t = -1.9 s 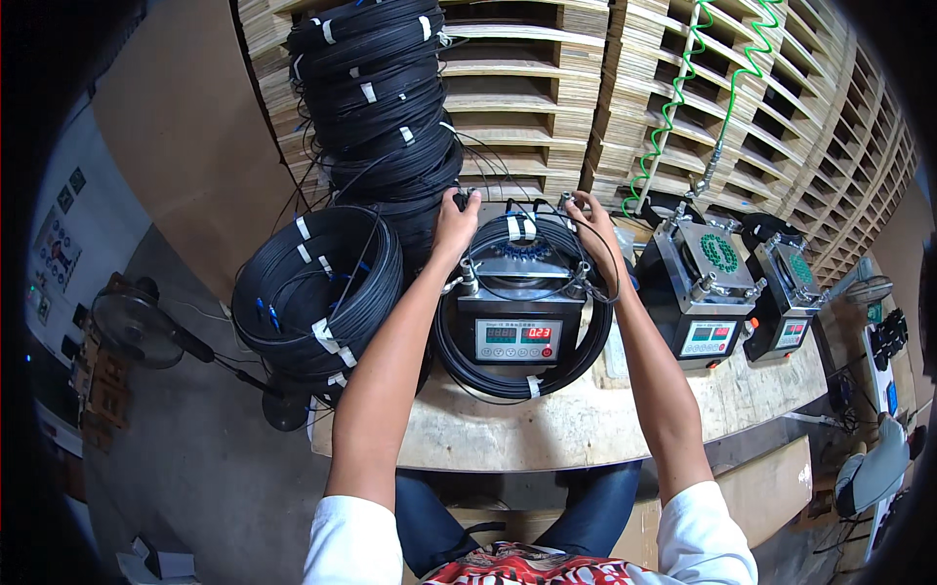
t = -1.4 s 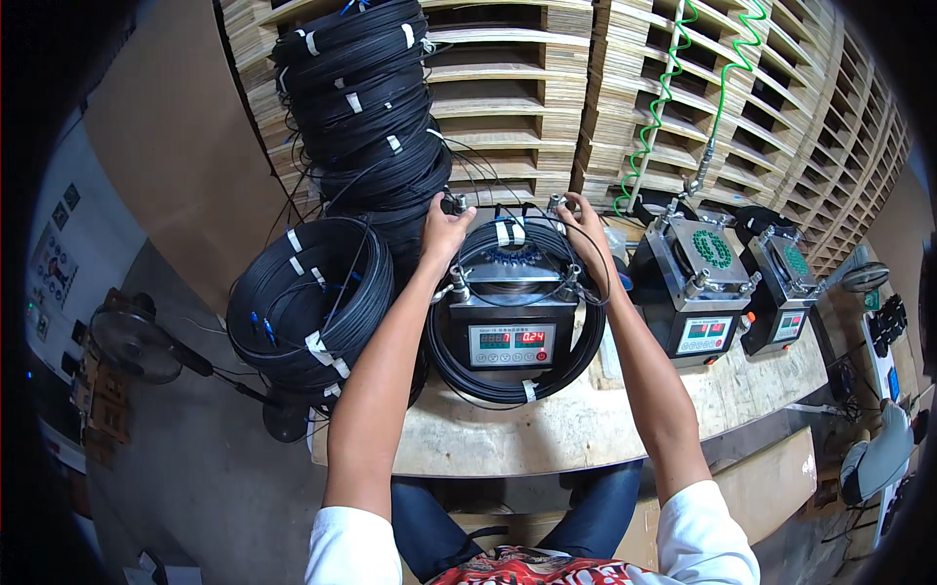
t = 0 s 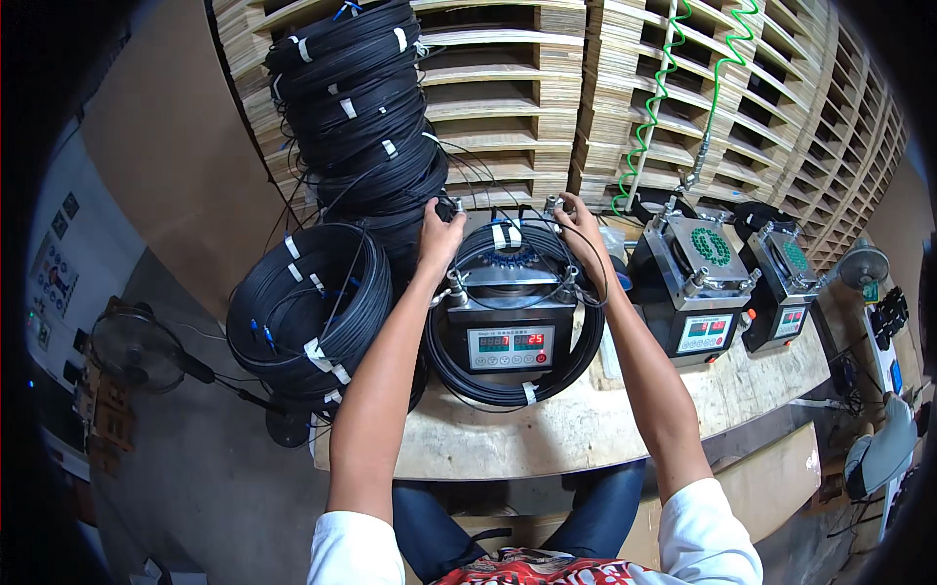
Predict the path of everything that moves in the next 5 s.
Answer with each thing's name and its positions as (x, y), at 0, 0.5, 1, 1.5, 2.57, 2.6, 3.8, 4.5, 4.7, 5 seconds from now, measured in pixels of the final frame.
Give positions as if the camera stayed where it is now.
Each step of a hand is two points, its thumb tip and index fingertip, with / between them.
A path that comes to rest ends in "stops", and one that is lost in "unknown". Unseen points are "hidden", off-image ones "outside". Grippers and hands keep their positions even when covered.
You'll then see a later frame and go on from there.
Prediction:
left hand: (464, 214)/(437, 202) (462, 210)/(434, 201) (462, 209)/(435, 202) (457, 202)/(429, 199) (444, 193)/(432, 203) (443, 193)/(430, 202) (448, 194)/(438, 201) (452, 195)/(436, 199) (455, 197)/(438, 201) (456, 202)/(437, 195)

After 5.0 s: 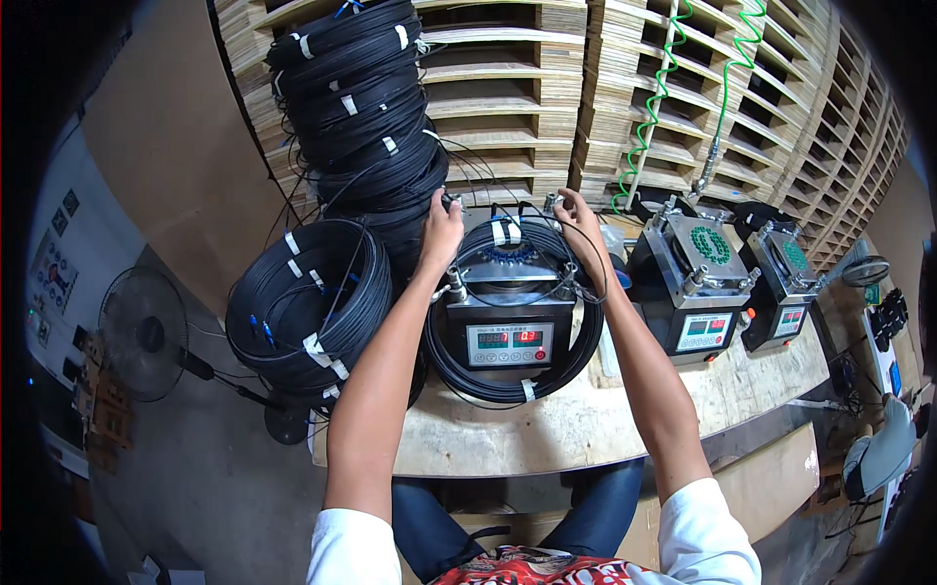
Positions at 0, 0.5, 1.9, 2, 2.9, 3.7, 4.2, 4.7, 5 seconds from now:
metal clamp lever: (452, 202) (450, 203) (463, 199) (464, 200) (460, 204) (462, 205) (460, 205) (489, 203) (463, 205)
left hand: (458, 200)/(439, 192) (459, 194)/(437, 195) (452, 200)/(455, 208) (453, 201)/(456, 209) (459, 213)/(456, 202) (452, 191)/(463, 200) (450, 187)/(455, 193) (463, 179)/(495, 204) (447, 185)/(453, 183)
right hand: (556, 205)/(560, 194) (557, 205)/(556, 189) (561, 196)/(556, 197) (566, 195)/(557, 197) (537, 197)/(537, 193) (583, 234)/(577, 218) (586, 240)/(580, 219) (595, 242)/(591, 222) (595, 240)/(593, 218)

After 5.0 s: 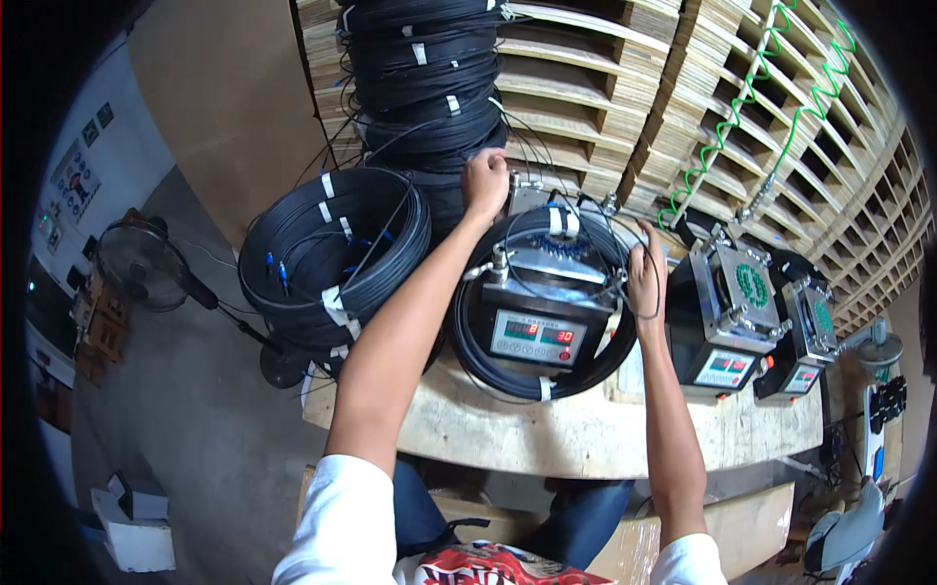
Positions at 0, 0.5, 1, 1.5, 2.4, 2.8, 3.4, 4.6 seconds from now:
left hand: (497, 158)/(503, 158) (479, 272)/(468, 270) (527, 278)/(506, 273) (533, 276)/(490, 215) (522, 280)/(491, 217) stops
right hand: (639, 250)/(641, 227) (639, 249)/(647, 227) (638, 272)/(649, 248) (627, 290)/(633, 298) (605, 308)/(619, 314) (573, 294)/(574, 300) (599, 194)/(602, 189) (583, 200)/(591, 195)

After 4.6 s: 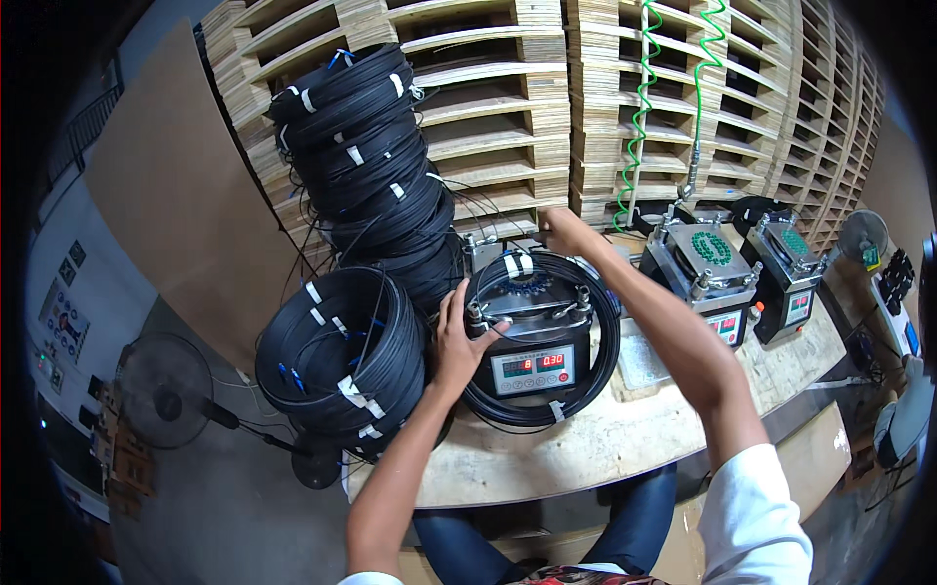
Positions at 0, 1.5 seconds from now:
left hand: (503, 325)/(466, 282) (492, 251)/(489, 250)
right hand: (537, 235)/(543, 228) (549, 240)/(559, 241)

